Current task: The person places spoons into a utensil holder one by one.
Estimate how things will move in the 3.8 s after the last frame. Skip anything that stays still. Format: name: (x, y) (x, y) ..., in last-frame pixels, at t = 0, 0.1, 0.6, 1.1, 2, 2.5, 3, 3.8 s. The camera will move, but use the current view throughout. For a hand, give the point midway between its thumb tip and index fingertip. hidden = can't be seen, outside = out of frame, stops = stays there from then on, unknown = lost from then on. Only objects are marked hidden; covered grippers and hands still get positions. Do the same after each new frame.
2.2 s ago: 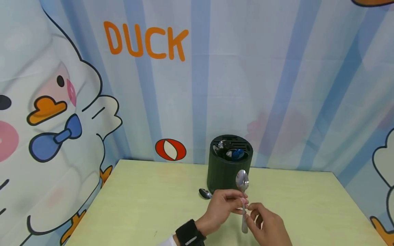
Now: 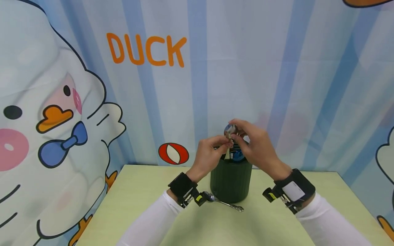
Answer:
silver spoon with plain handle: (230, 141) (230, 140) (229, 142) (227, 145) (224, 152) hidden hidden hidden
left hand: (228, 142) (228, 142) (226, 144) (221, 142) (221, 151) (222, 153) (219, 148) (217, 178)
right hand: (228, 129) (228, 129) (226, 134) (223, 140) (222, 149) (223, 153) (224, 147) (233, 177)

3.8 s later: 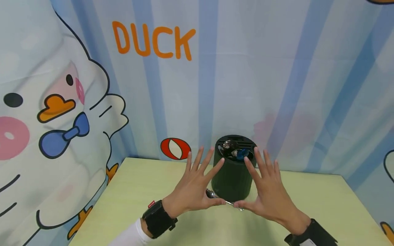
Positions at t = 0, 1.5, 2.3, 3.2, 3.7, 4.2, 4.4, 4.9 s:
silver spoon with ornate handle: (227, 202) (223, 205) (223, 217) (224, 198) (226, 193) (228, 197) (229, 195) (232, 179)
left hand: (221, 177) (212, 205) (207, 208) (213, 178) (225, 186) (227, 192) (229, 191) (232, 178)
right hand: (237, 178) (226, 212) (235, 213) (228, 205) (224, 202) (229, 191) (235, 176) (233, 159)

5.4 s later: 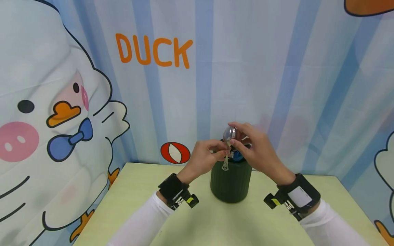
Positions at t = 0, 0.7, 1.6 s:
silver spoon with ornate handle: (228, 147) (226, 135) hidden
left hand: (226, 150) (224, 138) unknown
right hand: (227, 133) (224, 124) unknown

